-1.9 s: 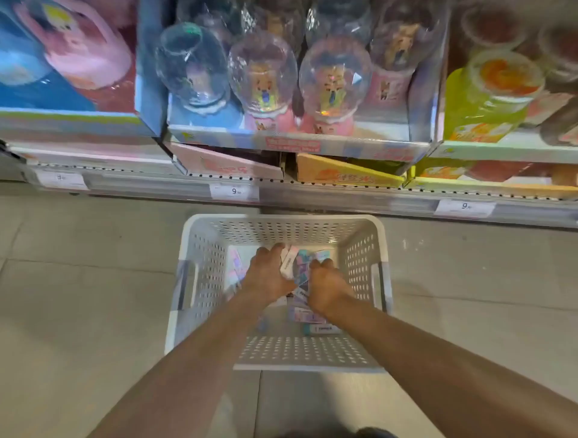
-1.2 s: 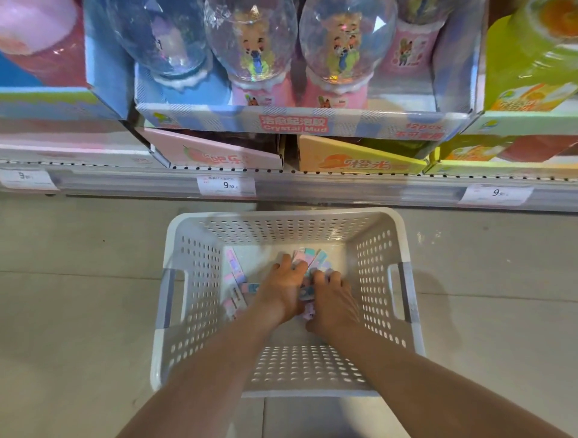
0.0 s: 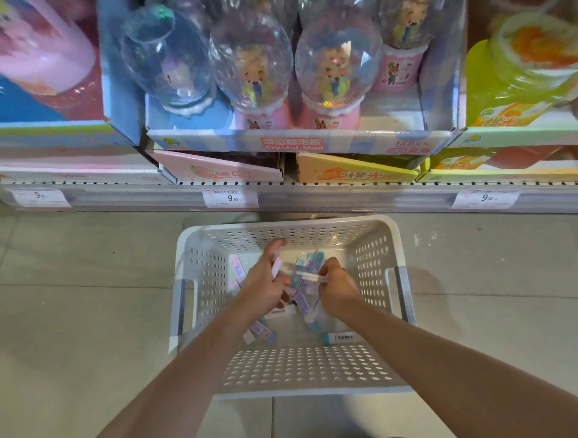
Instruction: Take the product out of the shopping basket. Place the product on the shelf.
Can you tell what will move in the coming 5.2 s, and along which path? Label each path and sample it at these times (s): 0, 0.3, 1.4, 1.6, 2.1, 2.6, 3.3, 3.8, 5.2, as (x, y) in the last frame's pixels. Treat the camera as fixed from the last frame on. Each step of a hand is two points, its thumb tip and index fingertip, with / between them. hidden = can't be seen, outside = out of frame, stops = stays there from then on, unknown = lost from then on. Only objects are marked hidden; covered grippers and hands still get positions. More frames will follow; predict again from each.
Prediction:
bunch of pastel erasers: (294, 274) (278, 266) hidden hidden hidden hidden hidden hidden hidden
left hand: (281, 270)/(288, 239) (271, 272)/(272, 234) unknown
right hand: (325, 281)/(319, 273) (318, 268)/(316, 259) unknown

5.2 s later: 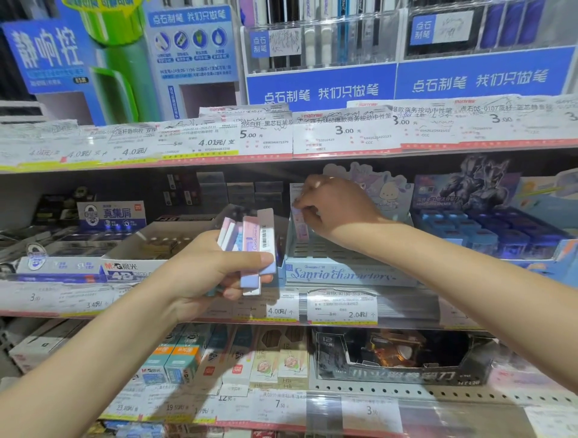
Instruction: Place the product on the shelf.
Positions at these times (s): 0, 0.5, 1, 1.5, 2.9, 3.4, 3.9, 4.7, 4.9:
bunch of pastel erasers: (248, 248) (271, 252) (264, 246) (230, 245) (240, 239) (262, 239) (272, 239) (252, 231) (248, 230)
pink stick eraser: (300, 222) (303, 220) hidden hidden (289, 231) stops
pastel stick eraser: hidden hidden (288, 254) (274, 219) (314, 231) stops
pink stick eraser: hidden hidden hidden hidden hidden hidden (296, 221) (347, 210) (343, 209)
left hand: (274, 259)/(273, 251) (296, 261)/(294, 257) (290, 253)/(289, 253) (256, 245)/(255, 245) (271, 251)/(260, 245) (294, 256)/(287, 246) (306, 242)/(309, 237) (282, 227)/(278, 230) (281, 230)/(274, 235)
right hand: (305, 203)/(293, 205) (321, 213)/(296, 202) (297, 250)/(290, 237) (295, 215)/(301, 207) (336, 223)/(316, 206) (334, 230)/(324, 198) (280, 222)/(292, 212) (343, 215)/(344, 188) (342, 207)/(337, 177)

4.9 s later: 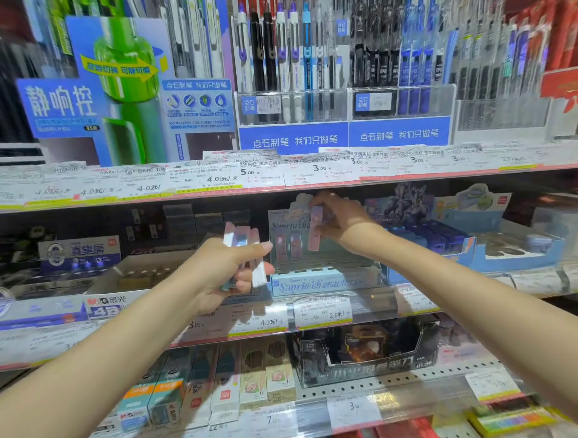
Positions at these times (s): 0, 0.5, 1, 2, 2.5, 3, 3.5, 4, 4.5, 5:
bunch of pastel erasers: (243, 250) (240, 252) (240, 249) (234, 249) (234, 247) (235, 246) (232, 242) (233, 238) (228, 237) (230, 243)
pink stick eraser: (315, 228) (310, 237) (310, 238) (315, 237) (311, 237) (311, 237) (309, 242) (311, 243) hidden hidden
left hand: (272, 248)/(265, 252) (268, 256)/(261, 258) (269, 254)/(261, 256) (264, 252)/(254, 253) (265, 251)/(255, 251) (266, 250)/(256, 251) (263, 245)/(258, 247) (263, 243)/(255, 246) (257, 241)/(251, 244) (259, 250)/(251, 253)
right hand: (315, 226)/(308, 203) (313, 233)/(299, 215) (318, 233)/(302, 216) (324, 234)/(311, 213) (322, 232)/(308, 215) (317, 228)/(310, 216) (311, 238)/(306, 226) (322, 234)/(309, 230) (299, 238)/(286, 233) (316, 227)/(288, 217)

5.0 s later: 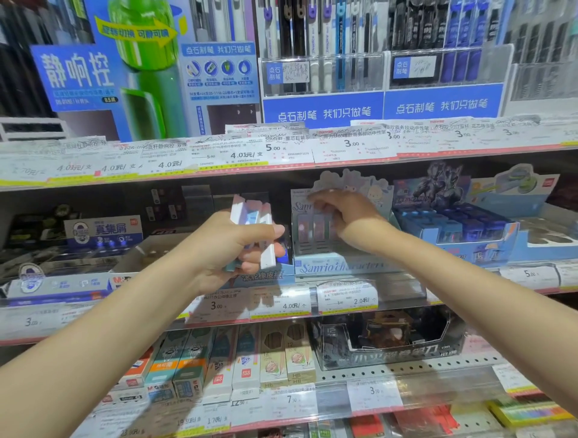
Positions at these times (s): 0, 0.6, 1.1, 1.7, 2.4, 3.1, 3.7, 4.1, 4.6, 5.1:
bunch of pastel erasers: (253, 224) (286, 222) (280, 215) (275, 214) (274, 221) (280, 233) (300, 226) (274, 228) (284, 236) (295, 236)
pink and teal stick eraser: hidden (324, 229) (364, 218) (352, 214) (352, 218) (351, 228) stops
pastel blue stick eraser: hidden hidden hidden hidden hidden hidden (316, 230) (366, 210) (366, 218) (367, 219)
left hand: (283, 233)/(275, 236) (318, 230)/(320, 234) (311, 226)/(310, 227) (305, 227)/(306, 228) (301, 216)/(301, 220) (300, 222)/(308, 229) (321, 216)/(335, 221) (294, 221)/(304, 226) (307, 233)/(315, 241) (315, 238)/(320, 242)
right hand: (341, 210)/(310, 198) (326, 216)/(324, 214) (356, 192)/(380, 207) (355, 200)/(358, 205) (351, 200)/(341, 189) (360, 215)/(352, 219) (322, 210)/(320, 212) (370, 188)/(365, 188) (370, 195)/(359, 196) (370, 200)/(363, 199)

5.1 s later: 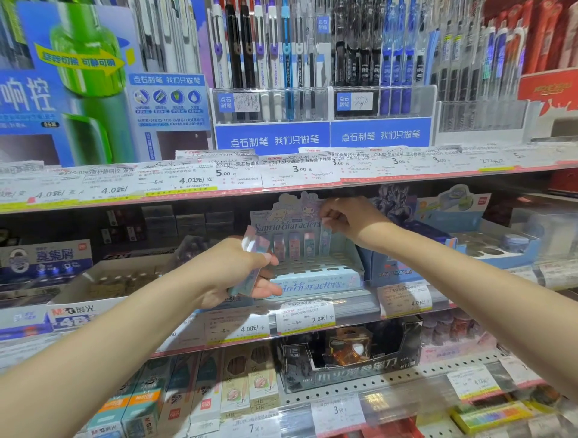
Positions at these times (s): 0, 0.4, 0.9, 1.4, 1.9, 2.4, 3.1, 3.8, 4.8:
bunch of pastel erasers: (252, 257) (258, 262) (257, 262) (258, 261) (258, 261) (267, 248) (277, 256) (287, 284) (270, 238)
pastel blue stick eraser: hidden hidden hidden hidden hidden hidden (345, 229) (337, 236) (336, 243)
left hand: (272, 258)/(276, 262) (277, 263)/(278, 261) (276, 267)/(279, 271) (275, 267)/(279, 270) (273, 269)/(277, 273) (289, 244)/(296, 245) (284, 258)/(280, 271) (279, 285)/(299, 280) (293, 241)/(303, 262)
right hand: (326, 220)/(321, 218) (326, 216)/(320, 220) (331, 216)/(325, 220) (323, 226)/(315, 228) (322, 227)/(323, 228) (315, 218)/(302, 217) (342, 208)/(342, 212) (341, 218)/(337, 216) (284, 238)/(275, 234)

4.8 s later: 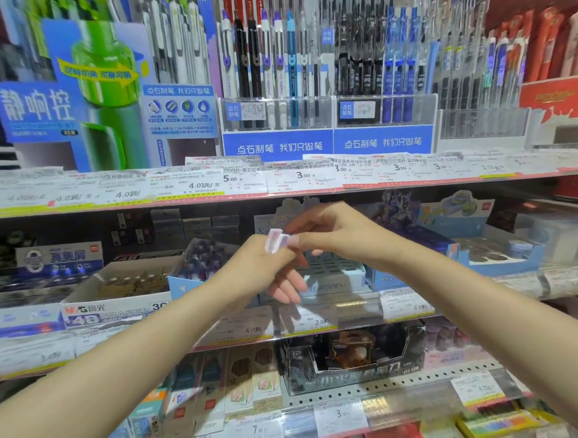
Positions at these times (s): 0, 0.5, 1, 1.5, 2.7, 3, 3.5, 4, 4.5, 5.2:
purple and teal stick eraser: (284, 241) (277, 222) (278, 259) (274, 238) (270, 253) stops
pink and blue stick eraser: hidden (235, 241) (233, 225) (275, 307) (273, 305) (268, 272) (265, 237) (299, 235) (292, 239) (284, 244)
left hand: (298, 244)/(307, 265) (261, 238)/(271, 261) (257, 237)/(263, 245) (260, 300)/(283, 280) (260, 296)/(282, 281) (264, 271)/(275, 272) (286, 260)/(285, 265) (271, 311)/(282, 275) stops
right hand: (288, 242)/(280, 237) (288, 203)/(278, 214) (265, 256)/(266, 256) (269, 228)/(267, 220) (285, 242)/(271, 241) (279, 240)/(259, 225) (268, 228)/(267, 230) (298, 216)/(297, 216) (289, 225)/(285, 221) (282, 227)/(273, 221)

